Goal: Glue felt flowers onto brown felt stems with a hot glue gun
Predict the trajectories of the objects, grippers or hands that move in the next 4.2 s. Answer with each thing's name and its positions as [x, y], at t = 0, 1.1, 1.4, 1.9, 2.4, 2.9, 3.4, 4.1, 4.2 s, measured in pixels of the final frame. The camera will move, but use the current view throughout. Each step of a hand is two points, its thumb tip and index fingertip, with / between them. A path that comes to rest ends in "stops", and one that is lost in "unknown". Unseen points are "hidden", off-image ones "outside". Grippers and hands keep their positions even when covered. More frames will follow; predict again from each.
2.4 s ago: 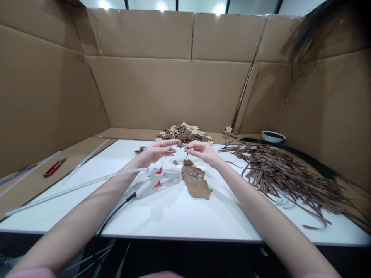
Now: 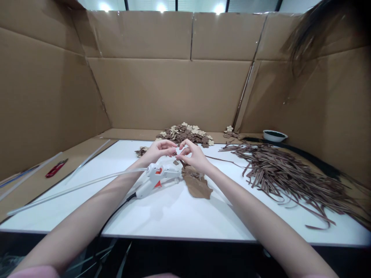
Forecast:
tan and brown felt flower: [188, 163] [188, 163] [188, 163] [188, 163] [188, 163] [188, 162] [190, 160] [182, 154] [181, 154]
right hand: [177, 157]/[180, 151] [179, 160]/[182, 153] [179, 161]/[182, 154] [179, 159]/[182, 155] [181, 155]/[183, 155] [189, 163]/[188, 160] [191, 163]/[188, 155] [183, 157]/[180, 156] [182, 156]/[180, 154]

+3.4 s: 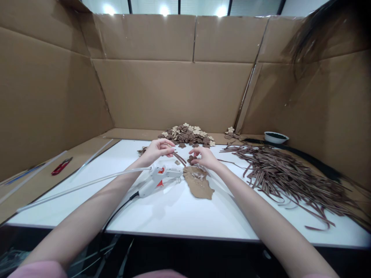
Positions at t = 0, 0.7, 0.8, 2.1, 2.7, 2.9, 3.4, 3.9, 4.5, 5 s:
brown felt stem strip: [180, 159] [182, 159] [182, 159] [186, 162] stops
tan and brown felt flower: [192, 160] [184, 154] [183, 154] [180, 151] stops
right hand: [192, 163]/[190, 155] [184, 156]/[182, 156] [184, 156]/[182, 154] [177, 157]/[179, 152] [177, 157]/[179, 152] [177, 158]/[179, 153] [179, 156]/[181, 151] [179, 157]/[180, 152] [179, 157]/[180, 152] [181, 153]/[181, 151]

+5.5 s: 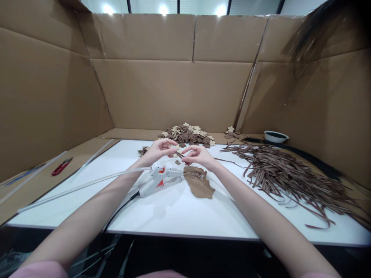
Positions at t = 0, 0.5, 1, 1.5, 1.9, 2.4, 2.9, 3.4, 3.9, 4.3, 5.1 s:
brown felt stem strip: [181, 156] [181, 156] [180, 156] [180, 156] [180, 156] [179, 156] [185, 164] stops

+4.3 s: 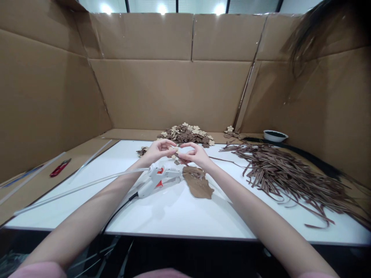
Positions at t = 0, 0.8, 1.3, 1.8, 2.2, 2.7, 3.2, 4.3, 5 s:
brown felt stem strip: [185, 163] [187, 164] [186, 165] [184, 163] [186, 164] [186, 163] [185, 163] [194, 160] [208, 166]
tan and brown felt flower: [175, 150] [175, 151] [176, 150] [179, 151] [180, 152] [180, 150] [181, 150] [191, 147] [207, 154]
left hand: [177, 152]/[176, 146] [178, 153]/[177, 147] [178, 151]/[176, 145] [180, 154]/[178, 148] [182, 154]/[180, 148] [180, 152]/[179, 146] [182, 153]/[180, 147] [161, 162]/[163, 161] [156, 189]/[155, 181]
right hand: [179, 156]/[181, 149] [179, 159]/[179, 150] [179, 160]/[179, 150] [180, 159]/[181, 146] [180, 159]/[182, 148] [180, 157]/[183, 145] [180, 158]/[182, 145] [191, 154]/[190, 148] [206, 160]/[205, 153]

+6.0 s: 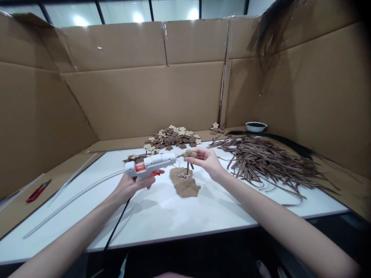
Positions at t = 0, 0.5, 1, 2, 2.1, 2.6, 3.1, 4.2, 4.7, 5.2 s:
brown felt stem strip: [189, 166] [188, 168] [188, 169] [187, 169] [187, 169] [187, 169] [188, 170] [189, 169] [189, 168] [197, 164]
left hand: [157, 177]/[158, 173] [158, 179]/[161, 177] [158, 179]/[161, 177] [160, 181]/[158, 182] [160, 182]/[158, 182] [160, 182]/[157, 182] [160, 182]/[155, 184] [159, 181]/[158, 180] [158, 180]/[160, 176] [158, 181]/[160, 175]
right hand: [187, 161]/[187, 153] [186, 163]/[186, 156] [186, 164]/[185, 157] [186, 165]/[185, 157] [186, 165]/[186, 158] [186, 165]/[185, 158] [186, 166]/[186, 159] [188, 164]/[186, 155] [188, 164]/[186, 155] [195, 160]/[193, 155]

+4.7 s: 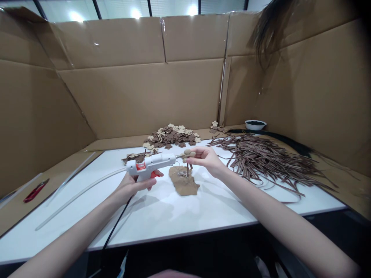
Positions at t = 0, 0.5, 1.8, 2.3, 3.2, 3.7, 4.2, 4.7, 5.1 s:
brown felt stem strip: [188, 167] [196, 162] [203, 161] [204, 165] [204, 165] [200, 160] [203, 164] [207, 163] [209, 162]
tan and brown felt flower: [188, 154] [193, 150] [197, 150] [197, 156] [194, 156] [194, 159] [195, 157] [197, 154] [198, 153]
white hot glue gun: [148, 167] [150, 167] [147, 180] [146, 181] [145, 184] stops
left hand: [157, 179]/[159, 175] [157, 180]/[159, 174] [151, 192]/[151, 188] [149, 194]/[151, 189] [121, 192]/[132, 181] unknown
right hand: [187, 163]/[185, 154] [194, 158]/[192, 153] [197, 157]/[199, 153] [196, 162]/[197, 158] [194, 160]/[194, 157] [194, 161]/[193, 160] [196, 159]/[195, 158] [199, 156]/[198, 155] [201, 154]/[200, 153]

